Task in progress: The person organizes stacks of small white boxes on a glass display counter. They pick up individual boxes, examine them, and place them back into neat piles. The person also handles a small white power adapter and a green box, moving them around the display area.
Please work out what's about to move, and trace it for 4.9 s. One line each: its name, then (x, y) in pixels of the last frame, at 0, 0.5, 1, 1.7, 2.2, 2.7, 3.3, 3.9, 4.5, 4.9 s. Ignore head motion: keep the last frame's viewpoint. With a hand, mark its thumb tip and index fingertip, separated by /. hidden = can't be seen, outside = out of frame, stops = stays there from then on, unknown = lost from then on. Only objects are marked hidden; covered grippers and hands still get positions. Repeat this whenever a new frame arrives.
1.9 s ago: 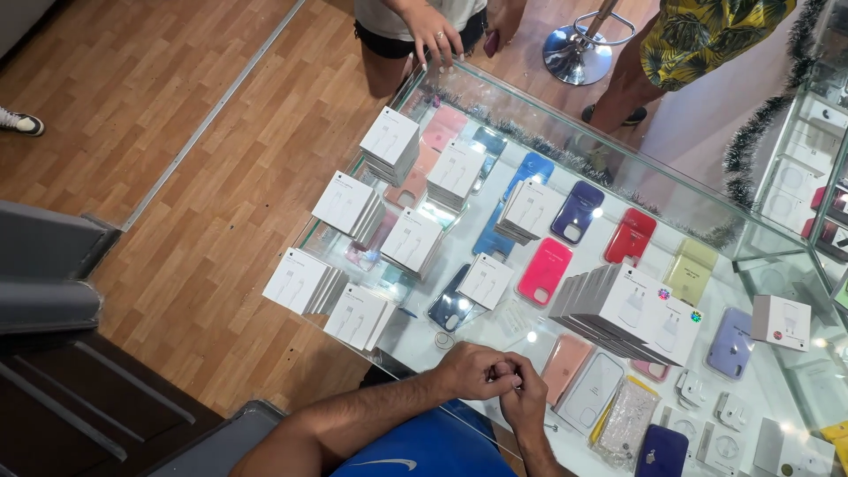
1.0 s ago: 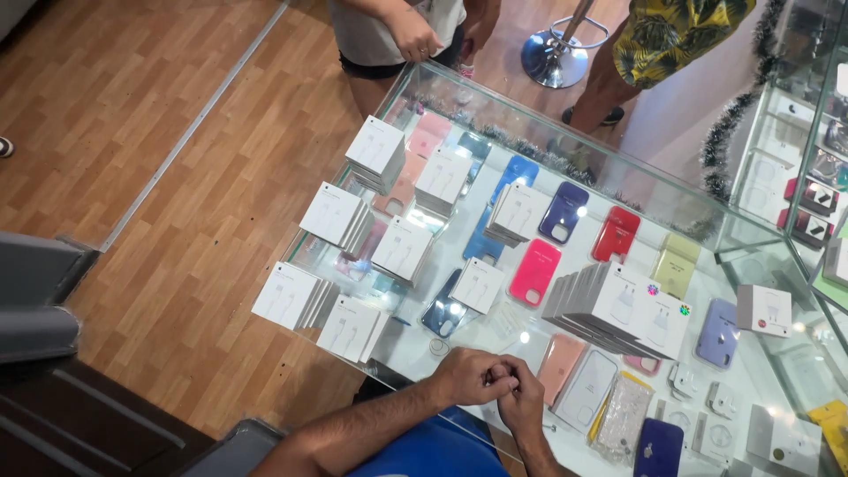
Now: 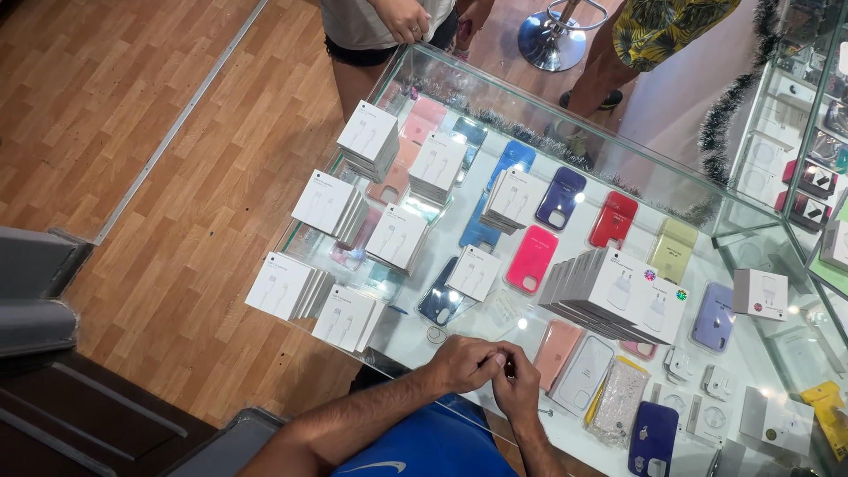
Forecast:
left hand: (501, 358)/(504, 357) (496, 358)/(501, 360) (494, 361)/(499, 363) (500, 351)/(497, 363) (489, 351)/(486, 369) (494, 353)/(483, 360) (496, 343)/(491, 361) (497, 338)/(498, 339) (637, 330)/(645, 240) (618, 320)/(645, 252)
right hand: (495, 357)/(494, 347) (493, 358)/(494, 347) (492, 359)/(494, 348) (486, 351)/(493, 343) (545, 386)/(546, 375) (775, 411)/(734, 400) (505, 345)/(498, 353) (518, 346)/(516, 346) (572, 383)/(564, 378) (573, 389)/(564, 381)

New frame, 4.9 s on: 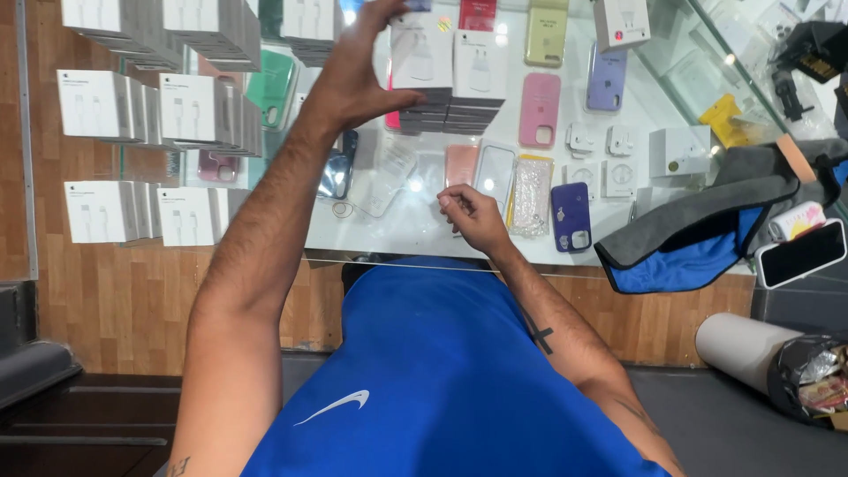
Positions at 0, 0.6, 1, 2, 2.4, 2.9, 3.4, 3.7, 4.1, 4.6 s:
white power adapter box: (421, 53) (517, 174) (522, 110) (519, 120) stops
white cable box: (309, 13) hidden hidden hidden (307, 220) (302, 218) hidden hidden hidden hidden
white cable box: (315, 125) (315, 125) (315, 125) (315, 125) (315, 125) (314, 132) (282, 217) (286, 216) hidden hidden
white cable box: hidden hidden hidden hidden hidden hidden (302, 133) (315, 134) (276, 207) (281, 210)
left hand: (427, 103)/(408, 4) (487, 229)/(493, 168) (455, 229)/(453, 201) unknown
right hand: (446, 200)/(441, 198) (523, 176)/(543, 143) (528, 104)/(538, 86) (543, 174)/(541, 169) (383, 206)/(380, 199) (320, 158)/(305, 117) (285, 245)/(277, 191) (324, 157)/(304, 118) (288, 239)/(264, 194) (285, 115)/(273, 63)

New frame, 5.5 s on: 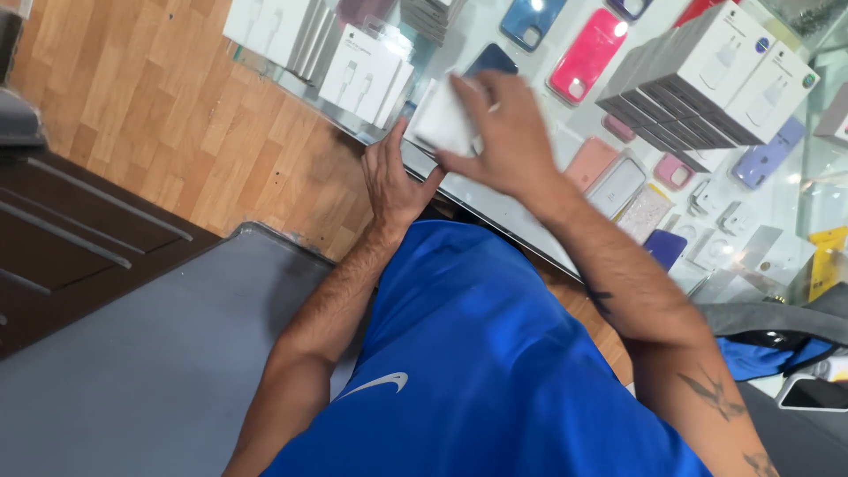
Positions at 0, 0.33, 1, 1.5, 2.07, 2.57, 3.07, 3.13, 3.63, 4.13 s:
white cable box: hidden hidden hidden hidden hidden hidden outside (540, 9) (352, 75) (358, 72)
right hand: (441, 150)/(460, 72) (469, 88)/(500, 29) unknown

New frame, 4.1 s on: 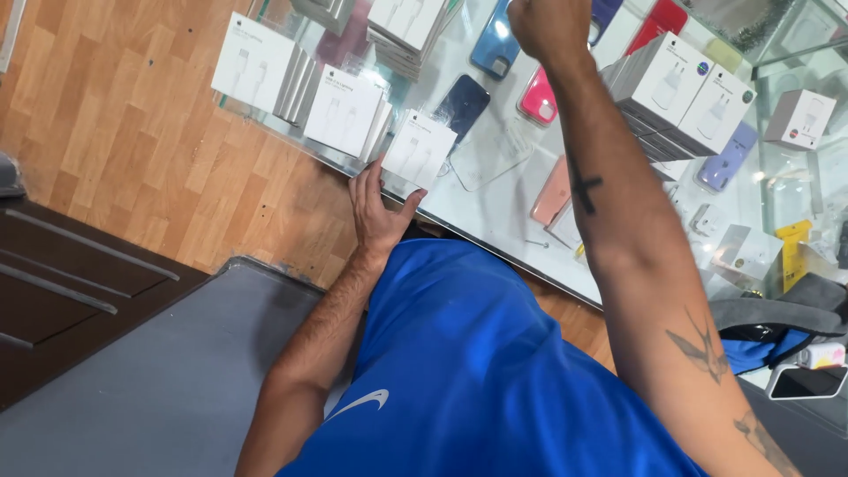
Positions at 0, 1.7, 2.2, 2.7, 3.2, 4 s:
white power adapter box: (716, 107) (716, 107) (624, 93) (545, 80) (475, 68) (481, 64)
white power adapter box: (668, 78) (668, 78) (668, 78) (668, 78) (668, 78) (646, 83)
left hand: (424, 189)/(380, 152) (414, 215)/(386, 207) (516, 220)/(503, 217) (511, 215)/(499, 213) (510, 219)/(498, 212) (509, 223)/(500, 214)
right hand: (500, 16)/outside (619, 170)/(638, 149) unknown

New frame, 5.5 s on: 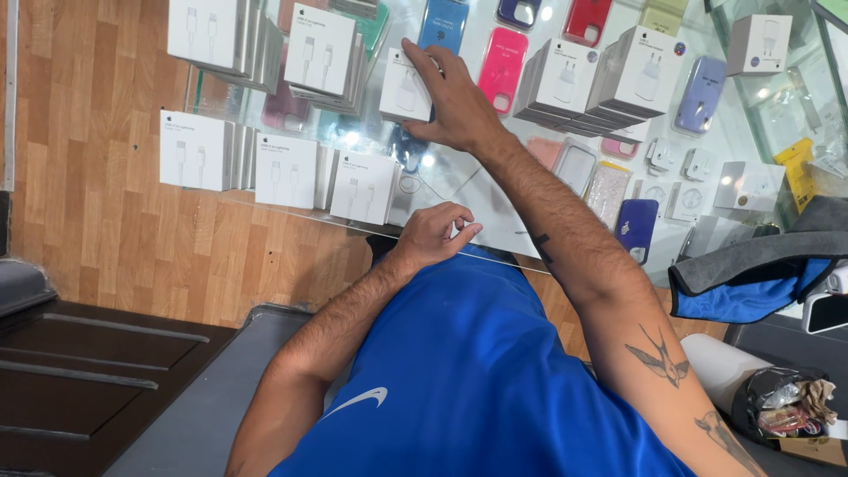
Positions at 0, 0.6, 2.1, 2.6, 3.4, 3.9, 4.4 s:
white power adapter box: (652, 69) hidden (413, 80) (413, 80) hidden hidden hidden
white power adapter box: hidden hidden (642, 78) (635, 78) (408, 76) stops

